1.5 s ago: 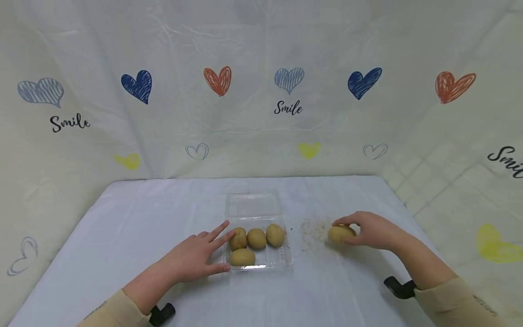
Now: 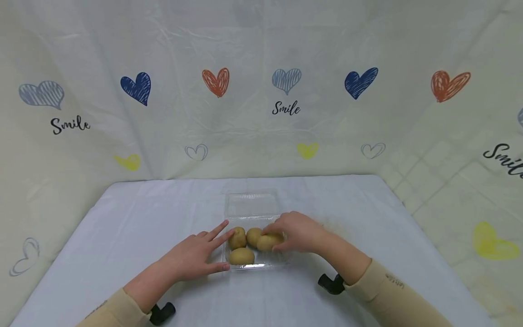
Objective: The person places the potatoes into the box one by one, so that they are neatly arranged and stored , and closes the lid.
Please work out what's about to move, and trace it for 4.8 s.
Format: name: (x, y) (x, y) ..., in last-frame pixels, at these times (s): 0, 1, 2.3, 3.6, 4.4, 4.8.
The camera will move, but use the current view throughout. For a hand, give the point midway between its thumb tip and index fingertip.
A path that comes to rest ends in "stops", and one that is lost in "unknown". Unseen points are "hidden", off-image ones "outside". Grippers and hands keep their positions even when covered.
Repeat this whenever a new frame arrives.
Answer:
oval yellow potato: (270, 243) (267, 253) stops
right hand: (276, 245) (276, 254) (290, 231) (289, 220) (290, 211) (293, 216)

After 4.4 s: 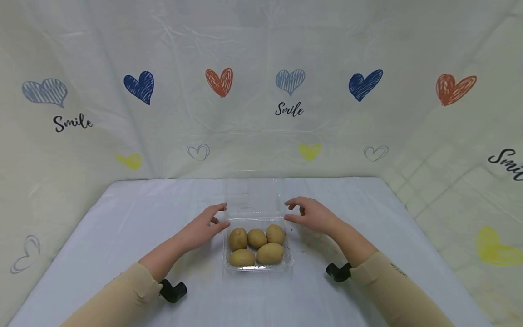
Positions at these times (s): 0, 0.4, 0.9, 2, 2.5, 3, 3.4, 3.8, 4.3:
clear plastic box with hinged lid: (257, 232) (257, 232) (257, 242) stops
left hand: (235, 215) (234, 218) (232, 236) (233, 243) stops
right hand: (292, 212) (295, 217) (300, 231) (298, 245) stops

